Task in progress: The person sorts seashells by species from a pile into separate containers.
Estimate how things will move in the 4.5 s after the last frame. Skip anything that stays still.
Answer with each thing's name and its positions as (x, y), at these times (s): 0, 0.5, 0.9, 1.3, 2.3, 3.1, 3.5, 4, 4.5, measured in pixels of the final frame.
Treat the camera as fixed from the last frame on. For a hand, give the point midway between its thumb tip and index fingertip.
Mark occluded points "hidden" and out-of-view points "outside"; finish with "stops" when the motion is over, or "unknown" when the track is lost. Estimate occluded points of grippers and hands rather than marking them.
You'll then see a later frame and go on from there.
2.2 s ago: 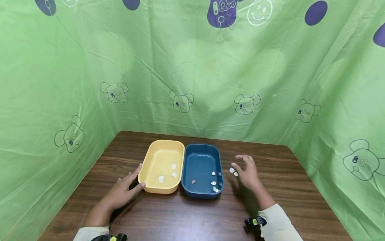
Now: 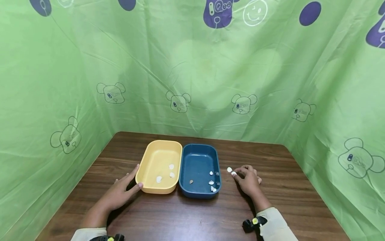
small white seashell: (233, 173) (235, 173) (235, 173) (235, 172) (235, 167) (229, 156) (221, 152) (204, 153) (188, 154)
right hand: (233, 175) (235, 176) (236, 176) (236, 175) (237, 170) (230, 158) (222, 155) (205, 154) (189, 155)

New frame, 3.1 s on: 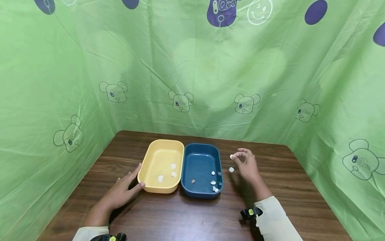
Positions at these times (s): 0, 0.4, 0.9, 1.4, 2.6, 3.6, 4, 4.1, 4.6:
small white seashell: (232, 156) (224, 153) (207, 153) (191, 154) (176, 165) stops
right hand: (233, 158) (224, 155) (207, 154) (192, 155) (174, 156) (189, 153) (201, 151) (204, 152) (219, 155)

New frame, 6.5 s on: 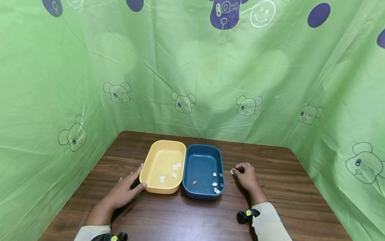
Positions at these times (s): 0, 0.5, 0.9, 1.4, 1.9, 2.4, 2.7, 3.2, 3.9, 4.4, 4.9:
small white seashell: (232, 171) (233, 171) (233, 171) (234, 169) (234, 167) (235, 163) (233, 160) (228, 155) (212, 152) (198, 153) (184, 155)
right hand: (234, 170) (234, 173) (234, 172) (234, 171) (235, 169) (235, 165) (234, 162) (228, 157) (211, 153) (196, 154) (182, 157)

